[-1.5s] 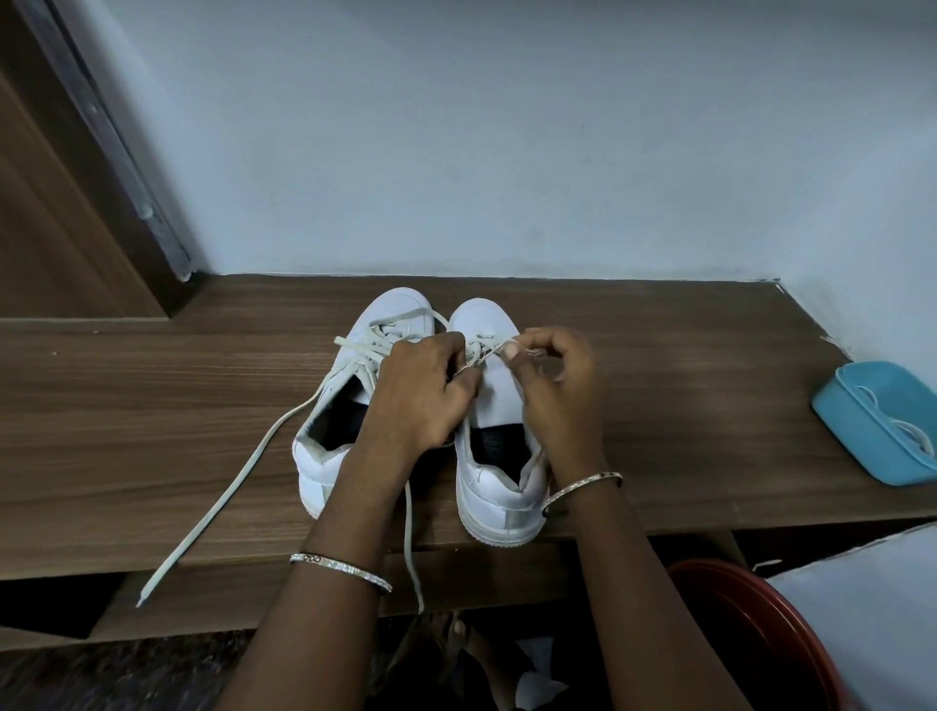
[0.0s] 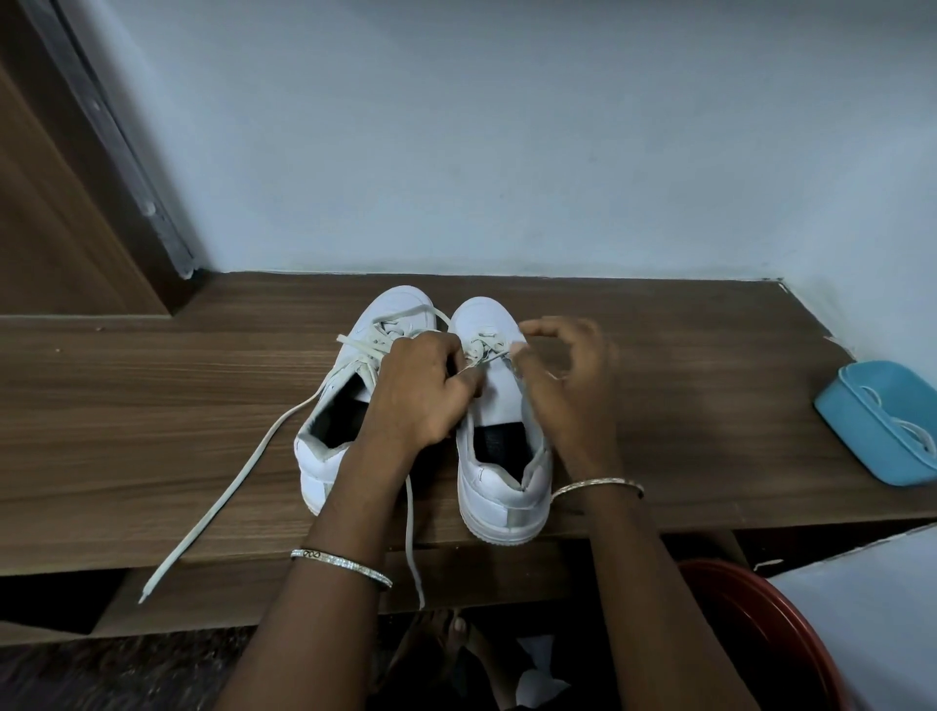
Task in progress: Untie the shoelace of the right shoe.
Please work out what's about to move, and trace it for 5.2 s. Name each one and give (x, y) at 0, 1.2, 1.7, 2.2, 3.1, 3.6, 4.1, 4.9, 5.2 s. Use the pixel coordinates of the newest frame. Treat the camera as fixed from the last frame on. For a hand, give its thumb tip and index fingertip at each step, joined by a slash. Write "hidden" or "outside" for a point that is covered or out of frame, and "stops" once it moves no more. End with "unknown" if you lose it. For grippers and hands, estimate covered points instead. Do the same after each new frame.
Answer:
white shoelace: (489, 353) (486, 359) (527, 332) (550, 377) (514, 354) (507, 351) (508, 350) (506, 351) (465, 330)
left hand: (475, 369)/(456, 387) (474, 366)/(455, 384) (470, 371)/(454, 387) (482, 364)/(457, 385) (476, 348)/(496, 340) (465, 342)/(467, 339) (488, 349)/(483, 348) (491, 347)/(484, 349) (398, 319)/(404, 318)
right hand: (517, 348)/(515, 336) (486, 367)/(487, 350) (550, 329)/(553, 334) (571, 342)/(581, 337) (527, 373)/(525, 365) (523, 363)/(520, 371) (526, 363)/(521, 367) (527, 361)/(523, 374) (529, 362)/(527, 374)

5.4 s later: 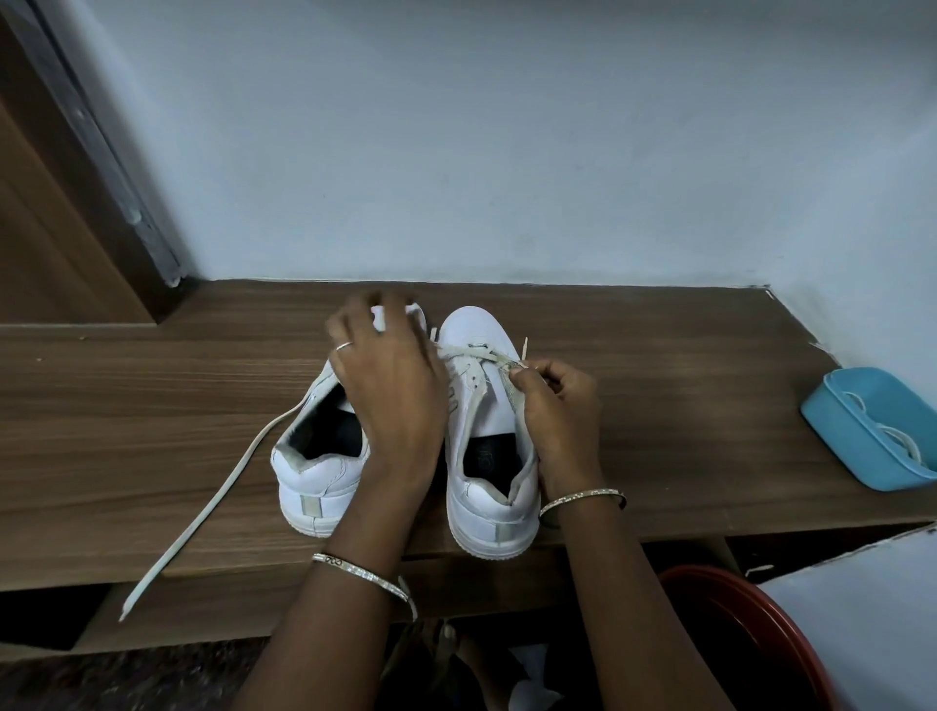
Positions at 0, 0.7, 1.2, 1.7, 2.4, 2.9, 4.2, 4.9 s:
white shoelace: (448, 349) (434, 335) (490, 356) (433, 336) (473, 351) (473, 353) (468, 365) (471, 355)
left hand: (408, 321)/(406, 307) (359, 317)/(358, 315) (464, 355)/(468, 354) (362, 321)/(354, 325) (426, 356)/(436, 348) (443, 339)/(446, 324) (457, 370)/(433, 396) (452, 361)/(431, 399)
right hand: (517, 369)/(514, 380) (516, 370)/(514, 382) (515, 370)/(512, 376) (516, 370)/(512, 380) (517, 370)/(512, 378) (515, 373)/(509, 380) (475, 371)/(476, 361) (470, 374)/(464, 345)

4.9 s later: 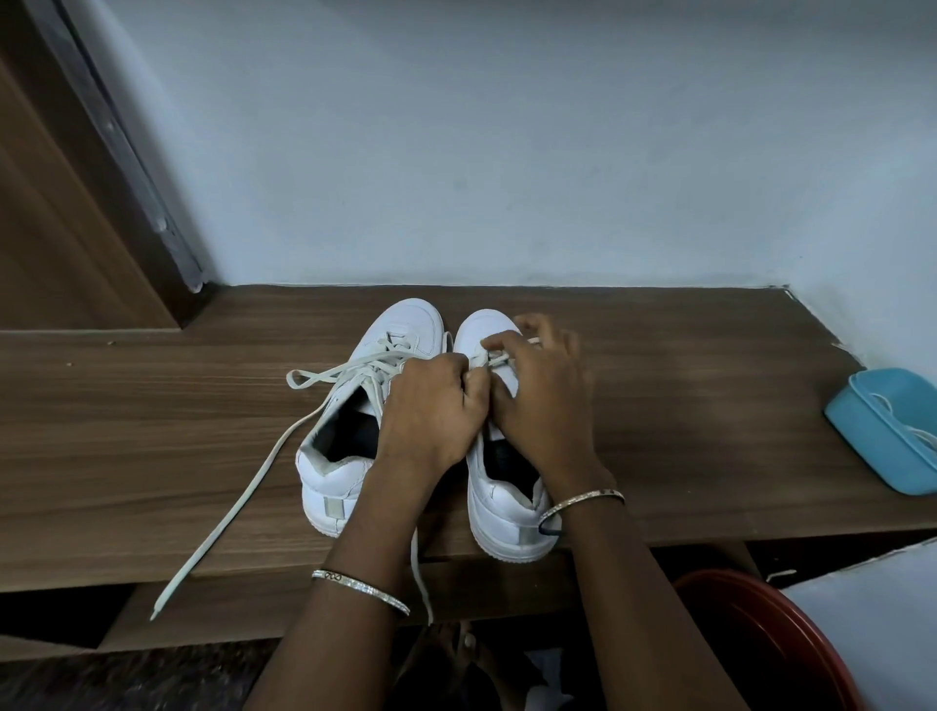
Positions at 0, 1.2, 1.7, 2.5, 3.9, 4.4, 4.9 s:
white shoelace: (490, 358) (496, 360) (540, 359) (573, 356) (551, 369) (532, 369) (595, 374)
left hand: (473, 364)/(452, 402) (467, 362)/(450, 402) (474, 362)/(454, 397) (480, 366)/(456, 398) (490, 368)/(475, 374) (489, 367)/(466, 381) (486, 370)/(467, 382)
right hand: (490, 377)/(484, 348) (503, 359)/(500, 364) (572, 341)/(580, 330) (637, 362)/(639, 356) (570, 365)/(564, 347) (538, 365)/(539, 368) (650, 373)/(651, 361)

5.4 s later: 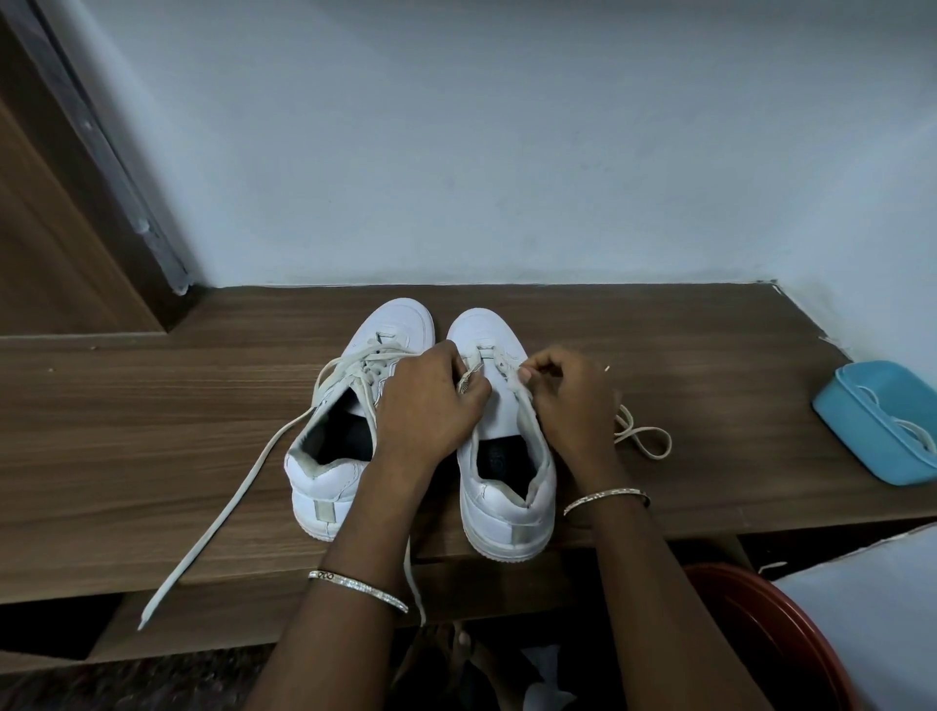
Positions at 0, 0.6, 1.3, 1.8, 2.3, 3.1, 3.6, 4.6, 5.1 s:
white shoelace: (520, 369) (547, 364) (611, 380) (625, 412) (617, 391) (597, 396) (607, 420) (777, 691) (684, 673)
left hand: (478, 367)/(457, 382) (480, 370)/(459, 385) (480, 372)/(459, 386) (480, 370)/(459, 386) (481, 372)/(460, 386) (540, 348)/(523, 361) (591, 369)/(576, 376) (796, 582)/(794, 584) (763, 548)/(763, 550)
right hand: (523, 367)/(523, 374) (544, 361)/(548, 342) (687, 375)/(679, 369) (511, 363)/(513, 365) (669, 356)/(666, 357) (573, 414)/(627, 371) (628, 422)/(621, 408) (820, 645)/(831, 667) (859, 564)/(851, 547)

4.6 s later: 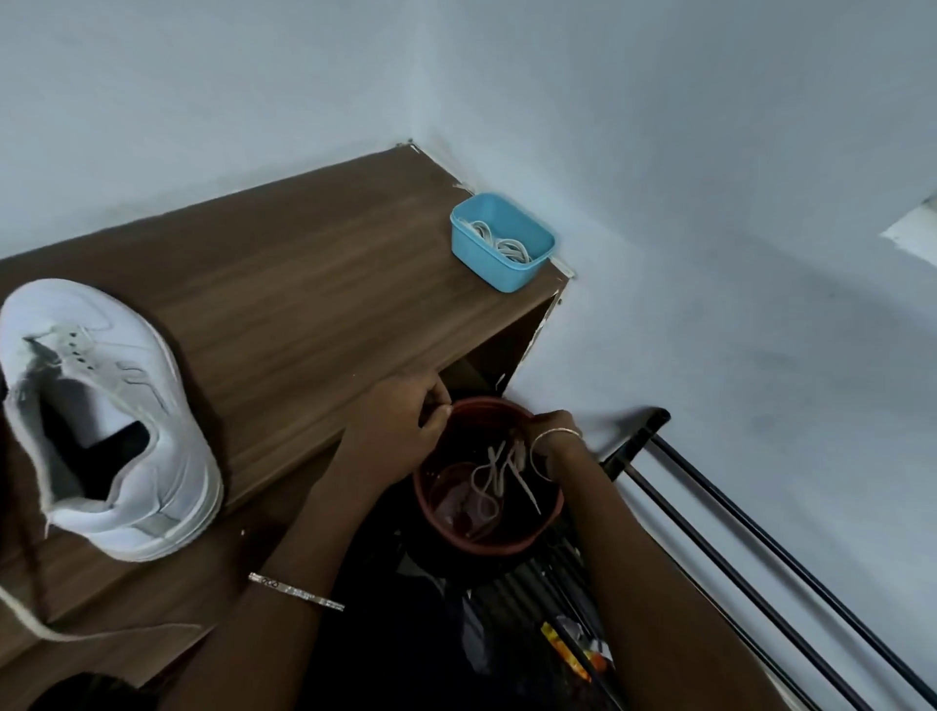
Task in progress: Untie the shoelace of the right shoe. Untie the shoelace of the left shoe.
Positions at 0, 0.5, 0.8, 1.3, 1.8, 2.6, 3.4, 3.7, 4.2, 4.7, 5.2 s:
white shoelace: (501, 472) (442, 498) stops
white shoelace: (59, 635) (59, 635) (59, 635) (59, 635) outside outside outside outside outside outside outside
left hand: (449, 406)/(447, 409) (394, 403)/(393, 405) (181, 429)/(176, 433) outside outside outside outside outside outside outside outside
right hand: (510, 428)/(523, 436) (482, 370)/(473, 360) (278, 353)/(262, 344) outside outside outside outside outside (41, 241)/(9, 255) (109, 275)/(115, 280) (111, 293)/(90, 309)

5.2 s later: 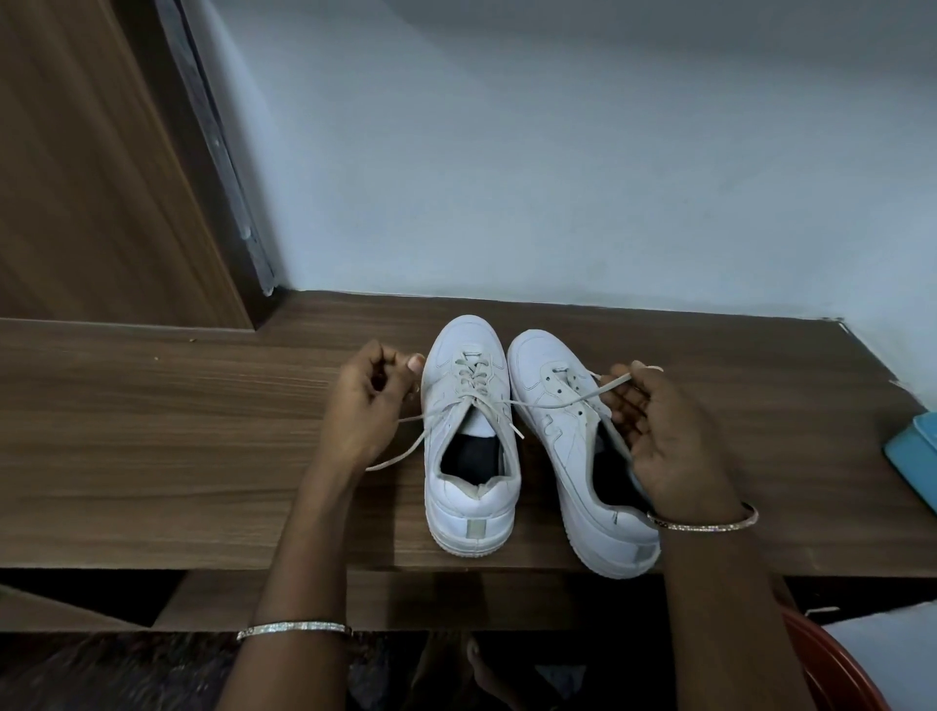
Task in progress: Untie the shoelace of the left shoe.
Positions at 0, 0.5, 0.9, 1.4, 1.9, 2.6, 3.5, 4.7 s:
left hand: (417, 359)/(413, 376) (408, 358)/(409, 367) (466, 380)/(471, 375) (473, 386)/(480, 380) (487, 406)/(490, 396) (448, 387)/(471, 381) (480, 379)/(461, 388) (484, 403)/(485, 392)
right hand: (629, 366)/(614, 371) (544, 342)/(554, 368) (472, 422)/(494, 400) (502, 400)/(507, 400) (504, 403)/(514, 398) (499, 401)/(508, 399) stops

